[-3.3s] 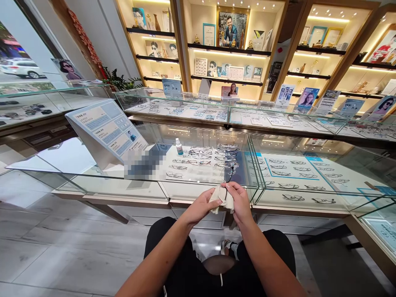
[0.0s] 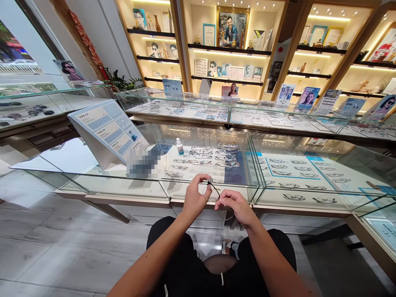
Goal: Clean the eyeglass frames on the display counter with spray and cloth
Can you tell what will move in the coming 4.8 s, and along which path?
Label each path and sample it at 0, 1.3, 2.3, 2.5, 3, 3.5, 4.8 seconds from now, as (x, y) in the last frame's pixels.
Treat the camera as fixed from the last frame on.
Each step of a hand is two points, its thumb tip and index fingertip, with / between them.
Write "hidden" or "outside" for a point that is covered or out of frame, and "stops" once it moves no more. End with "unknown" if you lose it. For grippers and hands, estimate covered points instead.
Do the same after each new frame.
thin black round eyeglasses: (212, 191) (221, 188) (216, 184) (214, 182) (210, 147) (207, 140) (204, 145)
left hand: (210, 185)/(210, 179) (211, 190)/(217, 189) (218, 188)/(218, 190) (216, 185)/(215, 187) (206, 148)/(205, 150) (203, 141)/(204, 140) (222, 169)/(221, 169)
right hand: (219, 199)/(220, 205) (226, 190)/(224, 192) (219, 189)/(216, 186) (217, 192)/(212, 183) (245, 173)/(244, 170) stops

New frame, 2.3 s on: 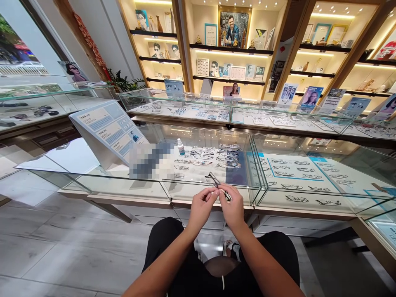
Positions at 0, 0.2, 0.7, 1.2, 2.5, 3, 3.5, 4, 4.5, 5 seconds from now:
thin black round eyeglasses: (218, 186) (216, 183) (212, 147) (208, 141) (206, 146) stops
shallow white drawer: (207, 206) (207, 206) (207, 206) (207, 206) (207, 206) (207, 206) (211, 205) (210, 211) (209, 221) (209, 221)
left hand: (219, 190)/(220, 192) (217, 186)/(216, 188) (207, 149)/(207, 150) (205, 141)/(206, 140) (224, 171)/(222, 171) (204, 212)/(203, 215) (205, 203)/(203, 205) (202, 220)/(201, 224) (193, 205)/(191, 195) (187, 202)/(184, 186)
right hand: (220, 191)/(217, 188) (219, 194)/(214, 185) (247, 174)/(246, 171) (247, 174)/(248, 170) (248, 174)/(248, 169) (249, 174)/(249, 170) (249, 174)/(249, 171) (251, 174)/(250, 173) (239, 147)/(238, 148) (230, 148)/(230, 148)

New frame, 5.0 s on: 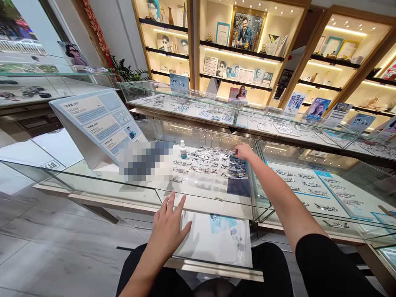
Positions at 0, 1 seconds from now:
dark-rimmed eyeglasses: (231, 154) (231, 174)
right hand: (237, 156)/(236, 155) (241, 176)/(240, 175)

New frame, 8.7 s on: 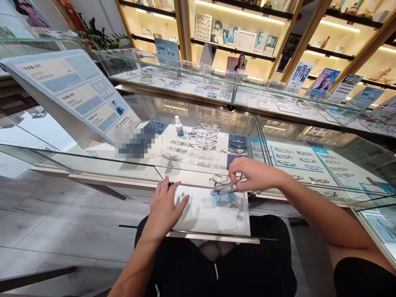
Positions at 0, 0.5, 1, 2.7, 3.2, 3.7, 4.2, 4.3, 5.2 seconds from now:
thin metal-frame eyeglasses: (224, 185) (225, 171) (235, 159) (237, 160) (237, 157) stops
thin metal-frame eyeglasses: (234, 152) (234, 152) (234, 152) (234, 152) (234, 152) (234, 152) (230, 151) (231, 151) (232, 177)
right hand: (237, 185)/(237, 185) (230, 171)/(228, 172) (231, 160)/(233, 156) (232, 160)/(234, 163) unknown

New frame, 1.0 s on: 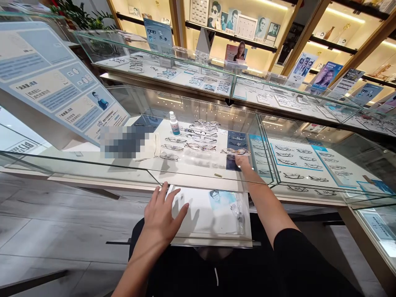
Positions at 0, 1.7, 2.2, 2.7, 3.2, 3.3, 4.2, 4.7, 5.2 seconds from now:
thin metal-frame eyeglasses: (234, 152) (234, 152) (234, 152) (234, 152) (232, 151) (233, 151) (233, 178) (242, 169) (243, 167)

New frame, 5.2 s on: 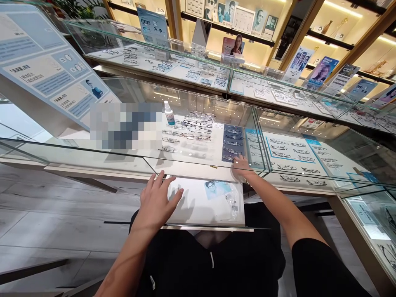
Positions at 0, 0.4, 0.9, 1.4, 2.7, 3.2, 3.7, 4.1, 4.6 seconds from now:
thin metal-frame eyeglasses: (238, 158) (234, 154) (233, 151) (234, 151) (236, 158) stops
rose-gold rimmed eyeglasses: (196, 135) (196, 135) (196, 135) (196, 135) (196, 135) (198, 135) (203, 154) (210, 193) (198, 154)
left hand: (179, 188)/(175, 179) (179, 188)/(174, 180) (178, 187)/(173, 179) (178, 187)/(174, 179) (195, 139)/(195, 132) (194, 138)/(193, 135) (195, 156)/(193, 157) (202, 195)/(202, 196) (195, 155)/(195, 157)
right hand: (232, 165)/(234, 163) (227, 156)/(231, 156) (229, 155)/(231, 157) (229, 154)/(232, 156) (260, 152)/(263, 146) stops

